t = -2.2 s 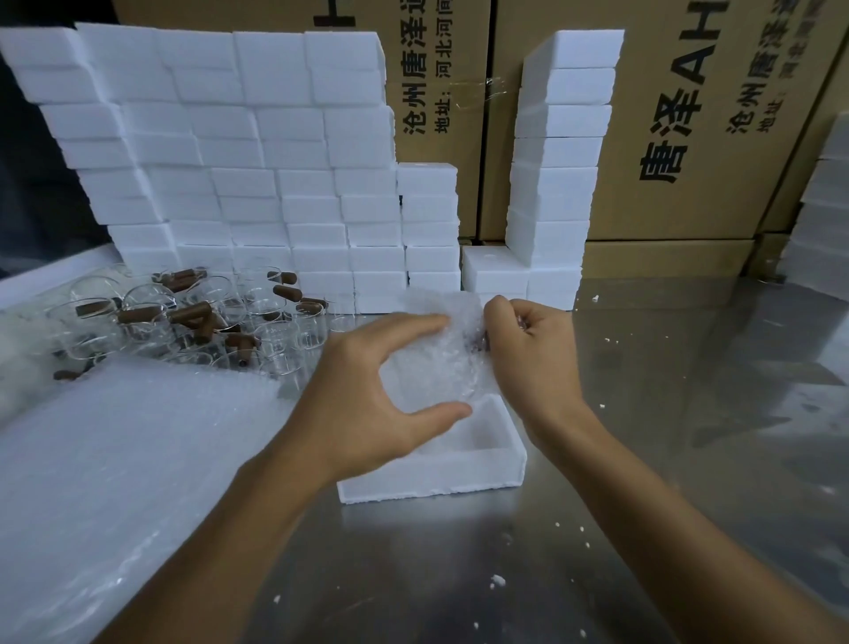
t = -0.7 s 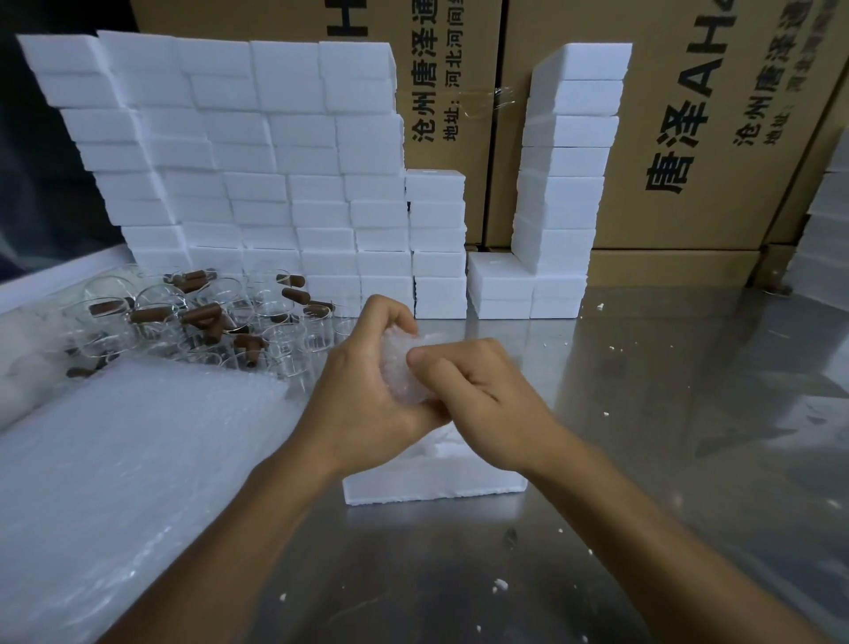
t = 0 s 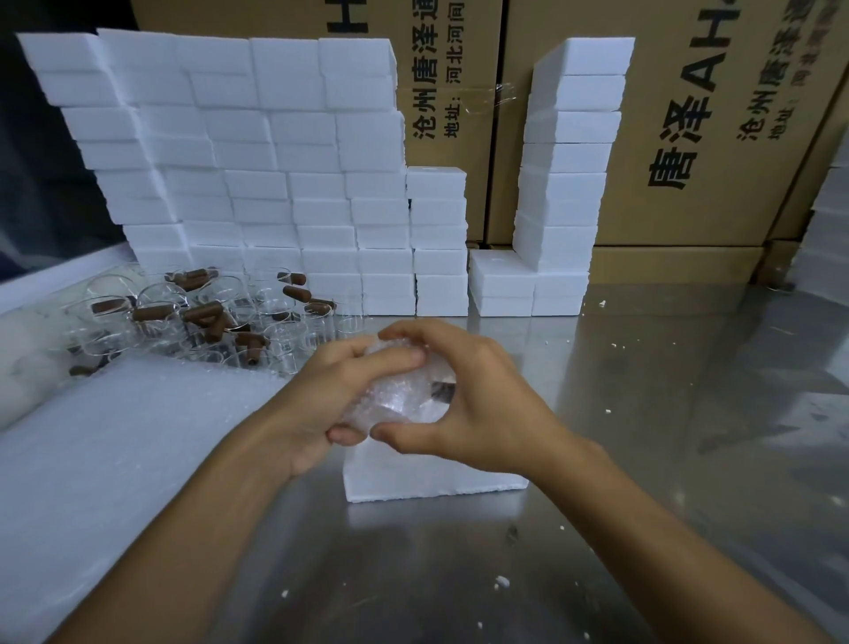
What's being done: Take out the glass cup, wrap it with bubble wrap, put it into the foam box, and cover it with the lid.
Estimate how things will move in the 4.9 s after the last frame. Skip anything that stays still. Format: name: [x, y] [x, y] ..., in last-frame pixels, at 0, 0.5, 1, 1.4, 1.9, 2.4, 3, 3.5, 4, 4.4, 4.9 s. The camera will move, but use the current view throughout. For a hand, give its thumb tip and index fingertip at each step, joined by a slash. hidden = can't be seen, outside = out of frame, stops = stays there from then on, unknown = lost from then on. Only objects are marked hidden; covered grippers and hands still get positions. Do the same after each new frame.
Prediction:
glass cup with wooden handle: [395, 392] [406, 362] [421, 381] [422, 376] [423, 387] [396, 370] [407, 404] stops
bubble wrap sheet: [395, 389] [406, 357] [420, 376] [422, 372] [421, 383] [402, 367] [409, 400] stops
white foam box base: [432, 470] [432, 470] [432, 470] [432, 470] [432, 470] [432, 470] [432, 470] [447, 449] [447, 447] [439, 443] [436, 442]
left hand: [427, 354]/[417, 362] [405, 311]/[425, 320] [421, 331]/[417, 338] [440, 369]/[433, 344] [444, 396]/[436, 347] [410, 394]/[364, 359] [413, 435]/[412, 358] [398, 440]/[406, 370] [404, 432]/[403, 363] [405, 423]/[394, 356] [409, 418]/[388, 367]
right hand: [371, 423]/[379, 332] [385, 392]/[394, 344] [391, 420]/[387, 377] [398, 426]/[402, 394] [399, 444]/[408, 397] [436, 356]/[437, 320] [439, 365]/[442, 339] [442, 377]/[446, 356] [456, 391]/[462, 376] [453, 387]/[458, 375] [454, 396]/[454, 390]

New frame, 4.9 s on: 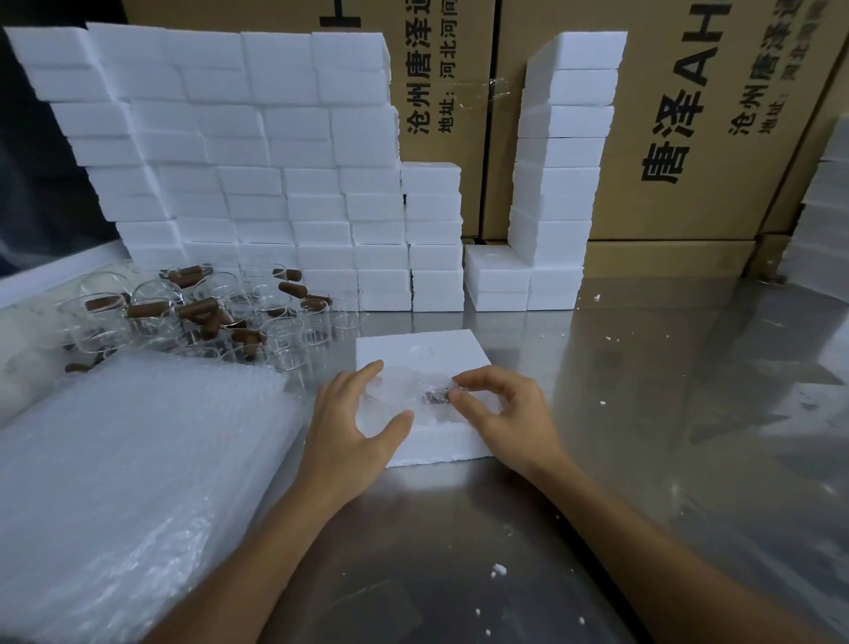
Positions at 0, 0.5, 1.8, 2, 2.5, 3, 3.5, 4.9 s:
white foam box base: [432, 433] [436, 436] [432, 437] [432, 437] [432, 437] [439, 447] [428, 450] [426, 436]
white foam box lid: [421, 351] [421, 351] [445, 335] [435, 353] [430, 381] [435, 385] [427, 388] [427, 377]
left hand: [406, 411]/[384, 362] [417, 412]/[386, 365] [355, 323]/[362, 311] [331, 312]/[351, 338] [351, 351]/[354, 352] [390, 381]/[373, 364] [371, 382]/[365, 366] [372, 356]/[364, 367]
right hand: [450, 389]/[450, 383] [458, 392]/[462, 379] [528, 348]/[514, 339] [518, 355]/[506, 349] [513, 394]/[479, 346] [497, 377]/[483, 350] [447, 442]/[476, 357] [451, 442]/[485, 363]

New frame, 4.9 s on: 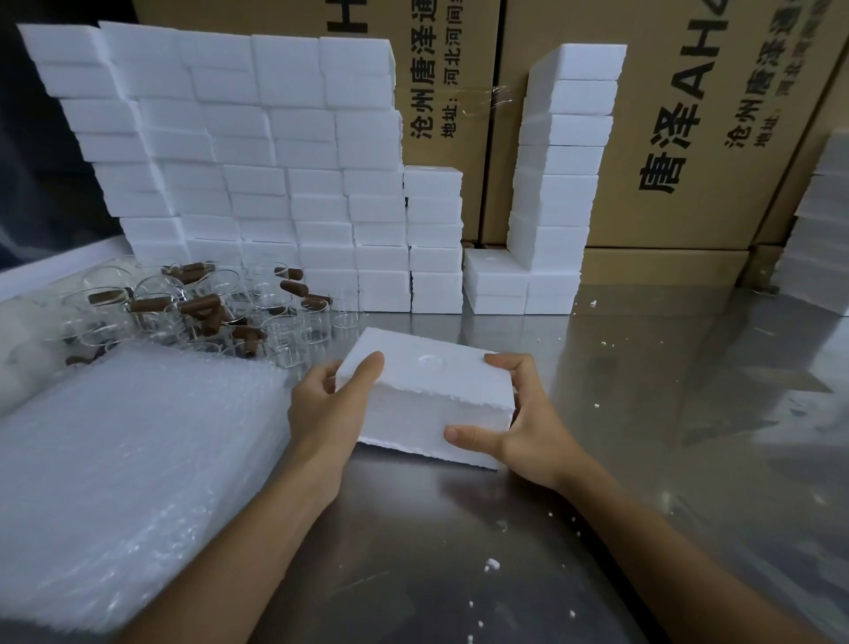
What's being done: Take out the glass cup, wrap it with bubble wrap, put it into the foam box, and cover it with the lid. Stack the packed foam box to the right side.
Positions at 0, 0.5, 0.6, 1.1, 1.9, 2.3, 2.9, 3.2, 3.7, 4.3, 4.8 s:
white foam box base: [424, 432] [407, 422] [398, 429] [388, 435] [446, 372] [509, 287] [495, 269] [490, 262] stops
white foam box lid: [427, 373] [406, 369] [399, 370] [383, 367] [450, 335] [515, 254] [495, 237] [488, 232] [485, 227] [505, 219] [505, 219]
left hand: [373, 353]/[364, 365] [380, 346]/[338, 358] [363, 346]/[336, 353] [337, 339]/[340, 355] [380, 369]/[365, 362] [382, 384]/[388, 394] [392, 390]/[393, 408] [394, 395]/[395, 411] [407, 388]/[402, 410] [400, 403]/[403, 413] [405, 393]/[402, 410]
right hand: [448, 439]/[483, 363] [428, 475]/[461, 360] [421, 496]/[444, 360] [428, 447]/[425, 354] [463, 400]/[502, 340] [513, 326]/[552, 262] [515, 296]/[522, 243] [504, 283]/[511, 235] [504, 277]/[512, 218] [483, 272]/[495, 236] [427, 229]/[424, 156]

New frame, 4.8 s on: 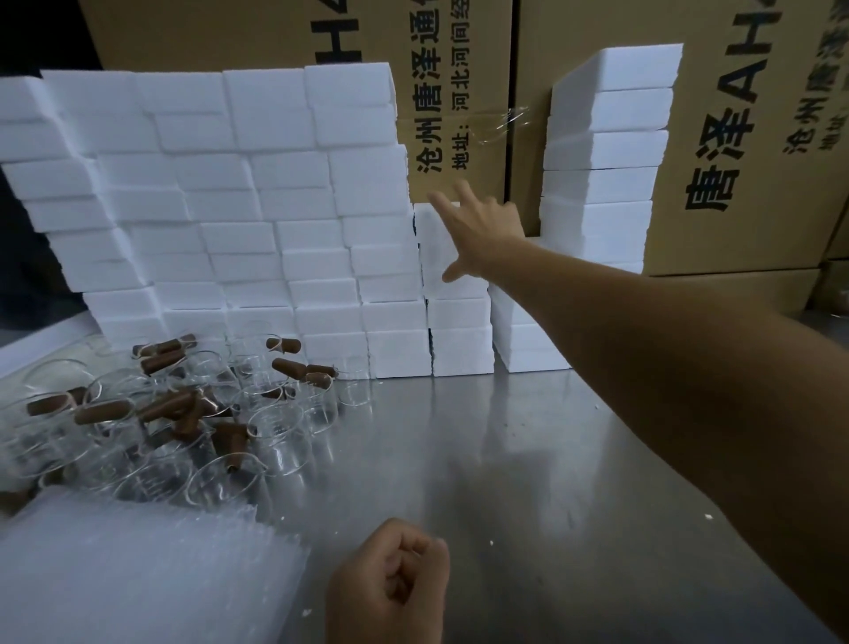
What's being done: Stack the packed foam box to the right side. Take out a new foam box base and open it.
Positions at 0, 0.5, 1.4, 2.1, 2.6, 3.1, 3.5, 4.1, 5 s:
white foam box base: [438, 256] [438, 256] [443, 230] [437, 236] [509, 333] [486, 552] [493, 549] [494, 573] [503, 630]
white foam box lid: [432, 223] [430, 220] [448, 195] [431, 205] [521, 286] [481, 478] [486, 478] [483, 477] [477, 492]
left hand: [446, 539]/[444, 568] [455, 562]/[446, 572] [459, 558]/[448, 580] [453, 566]/[442, 566] [426, 544]/[438, 564] [393, 531]/[368, 487] [390, 533]/[383, 517] [384, 512]/[385, 508] [397, 504]/[382, 570]
right hand: [447, 280]/[438, 194] [450, 253]/[436, 200] [463, 234]/[447, 229] [464, 250]/[446, 189] [543, 389]/[596, 308] [562, 547]/[590, 460] [557, 563]/[592, 437] [574, 575]/[592, 449] [561, 576]/[531, 515]

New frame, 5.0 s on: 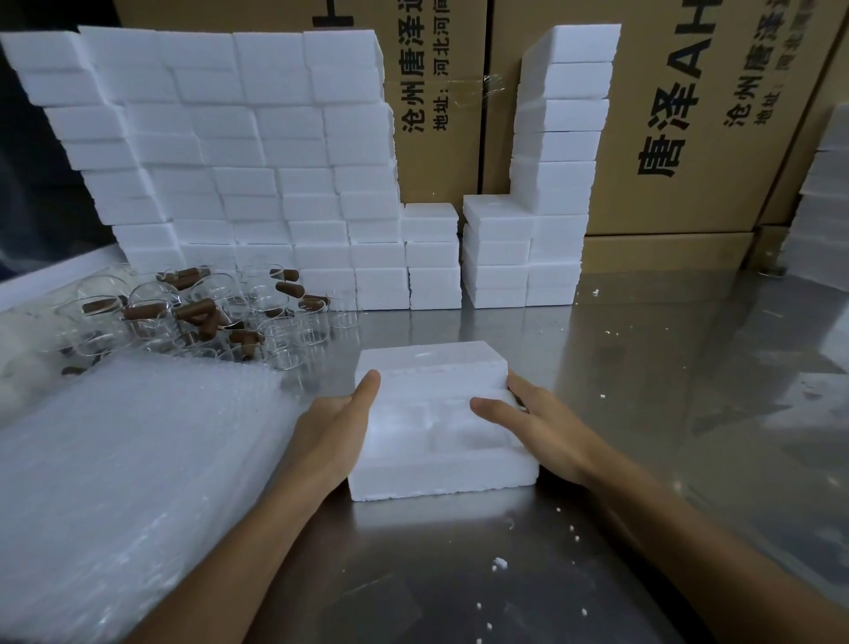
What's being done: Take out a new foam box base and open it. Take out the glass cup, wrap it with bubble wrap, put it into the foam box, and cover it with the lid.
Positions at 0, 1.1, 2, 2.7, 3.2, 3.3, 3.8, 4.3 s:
glass cup with wooden handle: [273, 295] [273, 295] [265, 294] [402, 300] [420, 294] [413, 314] [421, 355] [432, 329]
left hand: [370, 368]/[359, 414] [386, 399]/[399, 381] [369, 405]/[365, 413] [387, 393]/[398, 385] [427, 352]/[373, 259] [451, 364]/[391, 248] [411, 399]/[414, 326] [305, 350]/[313, 345]
right hand: [477, 402]/[467, 381] [484, 372]/[491, 370] [287, 293]/[290, 286] [439, 313]/[450, 341] [476, 286]/[450, 277] [464, 301]/[440, 292] [405, 399]/[412, 310] [425, 379]/[428, 302]

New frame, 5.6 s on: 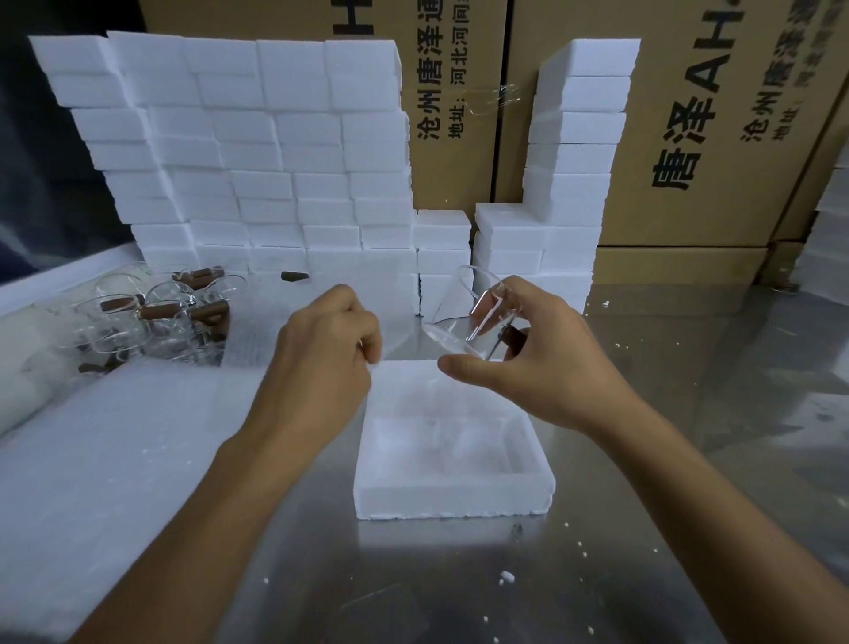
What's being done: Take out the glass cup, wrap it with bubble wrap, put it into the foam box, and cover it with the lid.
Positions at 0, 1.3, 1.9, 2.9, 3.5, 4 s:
glass cup with wooden handle: [471, 315] [493, 284] [435, 307] [440, 371] [452, 362] [450, 359]
bubble wrap sheet: [312, 319] [338, 374] [396, 385] [415, 362] [447, 349] [423, 348]
left hand: [332, 352]/[367, 358] [315, 394]/[336, 392] [384, 355]/[390, 338] [360, 386]/[387, 351] [427, 405]/[439, 293] [476, 438]/[503, 326]
right hand: [438, 360]/[474, 323] [503, 261]/[475, 314] [477, 270]/[462, 331] [454, 310]/[421, 364] [459, 331]/[437, 320] [465, 368]/[449, 339]

